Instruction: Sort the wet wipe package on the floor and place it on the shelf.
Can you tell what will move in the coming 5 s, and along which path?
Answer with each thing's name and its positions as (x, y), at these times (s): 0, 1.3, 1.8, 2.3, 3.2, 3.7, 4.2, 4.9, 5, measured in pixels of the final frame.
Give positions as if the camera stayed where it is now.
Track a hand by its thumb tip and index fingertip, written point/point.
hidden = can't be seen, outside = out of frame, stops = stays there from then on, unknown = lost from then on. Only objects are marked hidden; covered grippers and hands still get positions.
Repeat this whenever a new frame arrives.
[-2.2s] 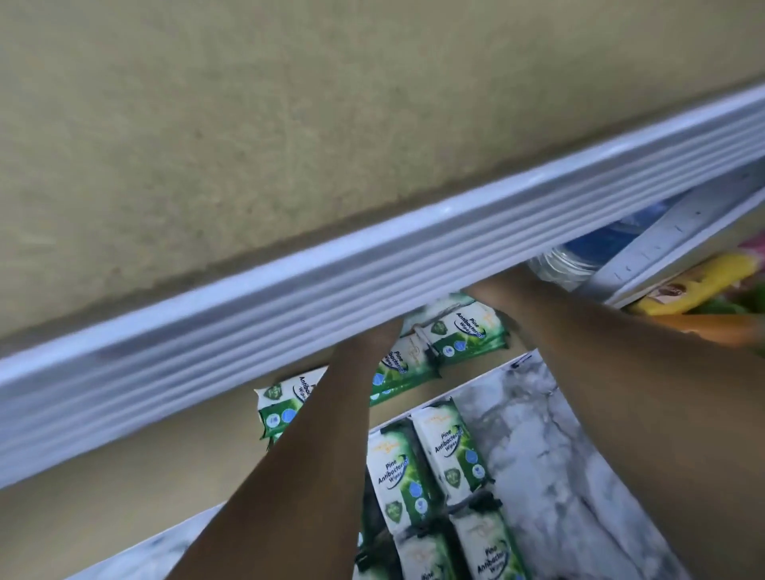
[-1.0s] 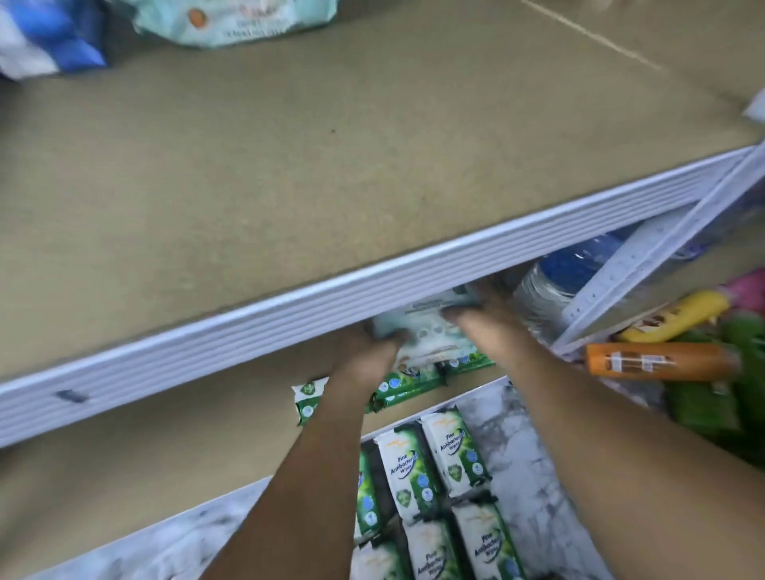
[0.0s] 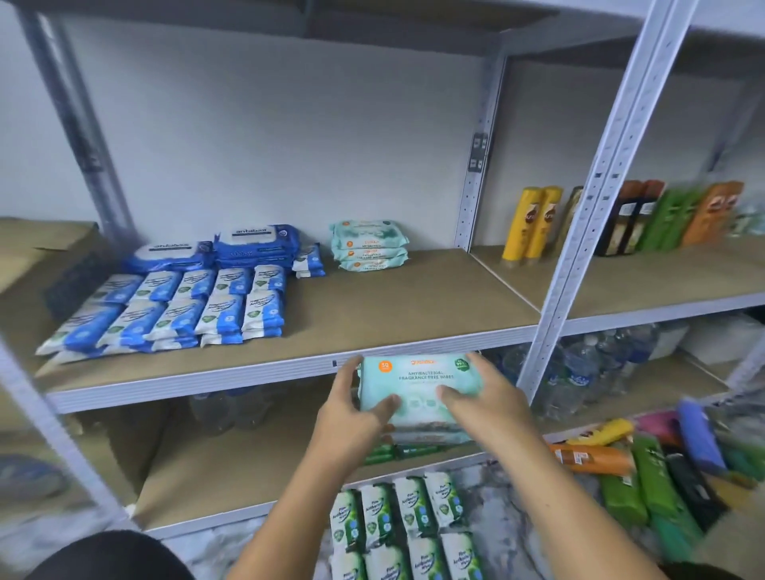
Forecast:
stack of mint Guardian wipe packs: (417, 392) (401, 312) (403, 312) (454, 298) (434, 248) stops
left hand: (398, 396)/(368, 354) (380, 296)/(356, 283) (382, 333)/(387, 300) (443, 313)/(444, 285) (420, 255)/(419, 237) (424, 256)/(422, 234) (409, 304)/(415, 288) (329, 563)/(341, 551) (339, 570)/(340, 557)
right hand: (442, 382)/(466, 342) (419, 293)/(434, 285) (424, 334)/(421, 296) (479, 317)/(475, 281) (448, 261)/(446, 234) (454, 264)/(457, 239) (454, 316)/(448, 301) (432, 555)/(431, 535) (430, 557)/(432, 538)

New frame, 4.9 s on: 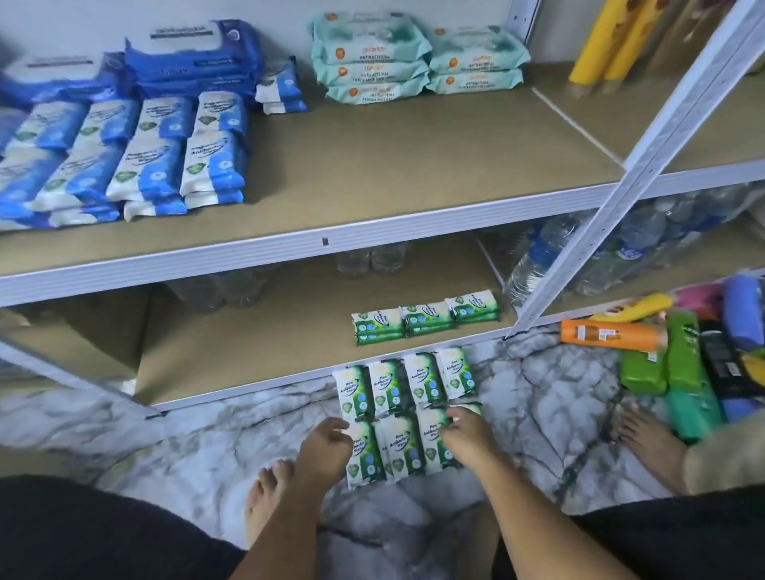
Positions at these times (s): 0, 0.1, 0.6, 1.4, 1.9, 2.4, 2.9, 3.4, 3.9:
green and white wipe packs: (362, 454) (362, 454) (356, 435) (347, 447) (352, 401) (369, 269) (369, 159) (357, 179) (355, 175)
green and white wipe packs: (399, 446) (399, 446) (390, 439) (379, 448) (408, 398) (455, 275) (439, 157) (433, 179) (431, 174)
left hand: (338, 443)/(349, 431) (348, 446)/(349, 432) (366, 445)/(355, 454) (358, 451)/(350, 451) (362, 392)/(355, 384) (380, 256)/(372, 249) (371, 127)/(355, 133) (356, 142)/(344, 165) (353, 203)/(358, 161)
right hand: (445, 434)/(444, 414) (442, 433)/(444, 414) (395, 441)/(406, 442) (371, 441)/(387, 442) (404, 388)/(409, 385) (445, 252)/(447, 247) (430, 133)/(433, 143) (426, 146)/(432, 148) (441, 199)/(421, 157)

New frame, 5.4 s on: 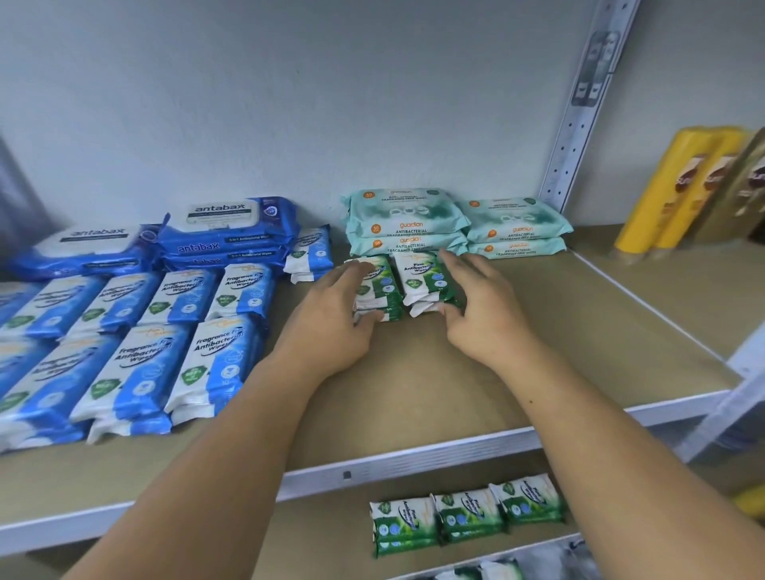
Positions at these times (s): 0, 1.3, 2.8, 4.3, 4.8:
green and white wipe packs: hidden outside outside (462, 377) (473, 378)
green and white wipe packs: hidden outside outside (533, 371) (552, 374)
left hand: (375, 313)/(370, 267) outside outside (475, 349)/(460, 346) (497, 414)/(469, 359)
right hand: (442, 309)/(444, 252) outside outside/(611, 550) (520, 346)/(529, 356) (544, 418)/(532, 361)

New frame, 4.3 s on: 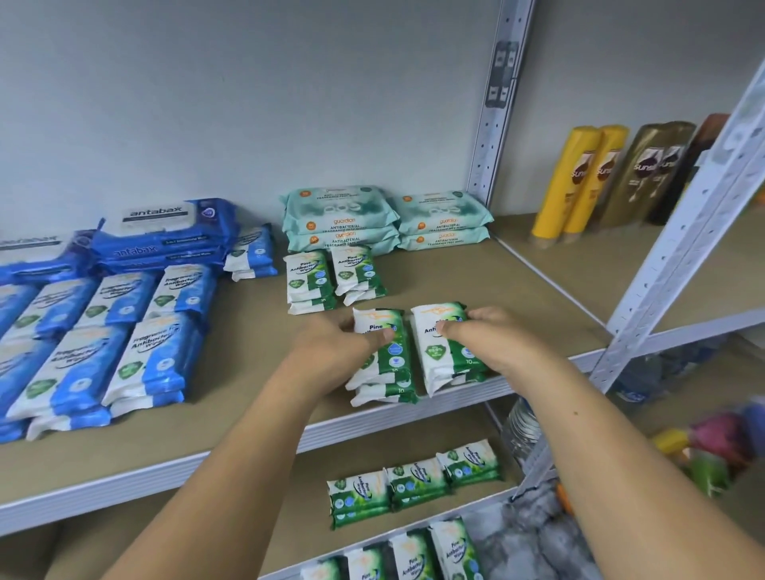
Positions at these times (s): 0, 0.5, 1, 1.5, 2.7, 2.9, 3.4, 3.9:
green and white wipe packs: (382, 355) (381, 354) (392, 346) (428, 330) (410, 262) (411, 261) (402, 268) (402, 268)
green and white wipe packs: (445, 346) (446, 345) (444, 339) (482, 310) (439, 259) (439, 257) (443, 262) (443, 262)
left hand: (392, 330)/(378, 328) (396, 381)/(379, 338) (403, 378)/(396, 337) (444, 366)/(434, 322) (420, 281)/(411, 251) (419, 287)/(408, 257) (393, 379)/(381, 343) (293, 578)/(310, 534)
right hand: (433, 325)/(445, 334) (443, 383)/(434, 336) (441, 378)/(434, 335) (489, 347)/(478, 309) (451, 284)/(435, 254) (456, 281)/(447, 249) (464, 361)/(454, 342) (437, 537)/(410, 498)

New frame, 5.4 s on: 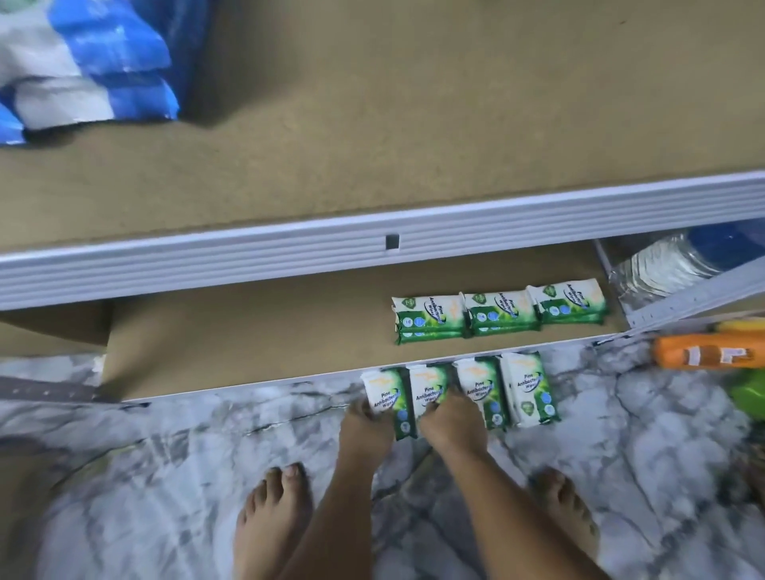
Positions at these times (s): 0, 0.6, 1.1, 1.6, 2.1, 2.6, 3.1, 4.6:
green and white wipe packs: (387, 403) (379, 440) (401, 554) hidden outside (446, 50) (481, 33) outside
green and white wipe packs: (430, 393) (456, 421) (518, 489) hidden outside (627, 53) (661, 25) outside
left hand: (390, 411)/(382, 411) (381, 456)/(374, 441) outside/(402, 535) unknown

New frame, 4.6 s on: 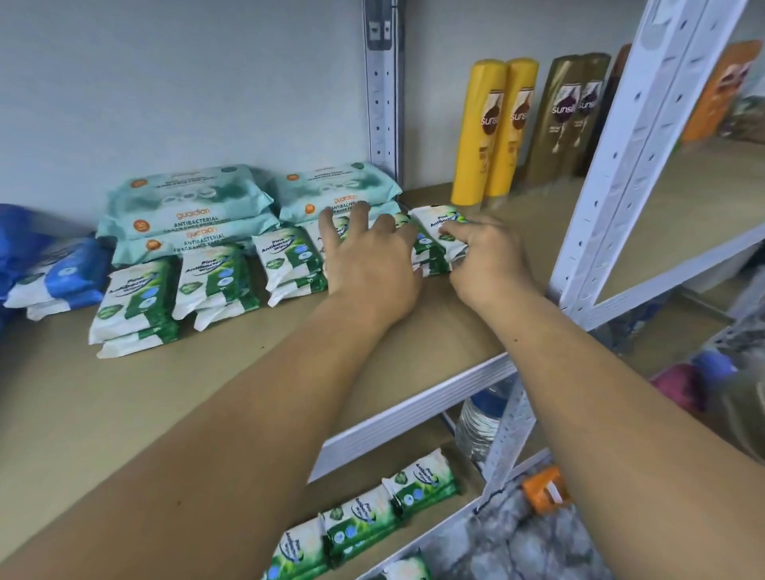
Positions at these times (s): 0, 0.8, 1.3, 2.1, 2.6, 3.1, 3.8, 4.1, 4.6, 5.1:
green and white wipe packs: (412, 243) (378, 225) (381, 237) stops
green and white wipe packs: (443, 233) (415, 224) (423, 226) stops
green and white wipe packs: outside outside outside outside outside outside outside outside outside (109, 438)
green and white wipe packs: (406, 569) (406, 569) (406, 569) (406, 569) (406, 569) outside outside outside (229, 461) (240, 389)
left hand: (416, 263)/(408, 228) (389, 255)/(378, 231) (303, 461)/(335, 408) outside outside outside outside outside outside (33, 418)/(10, 330)
right hand: (458, 260)/(445, 226) (445, 270)/(431, 206) (462, 422)/(421, 353) outside outside outside outside outside (97, 571)/(191, 530) (167, 395)/(230, 397)

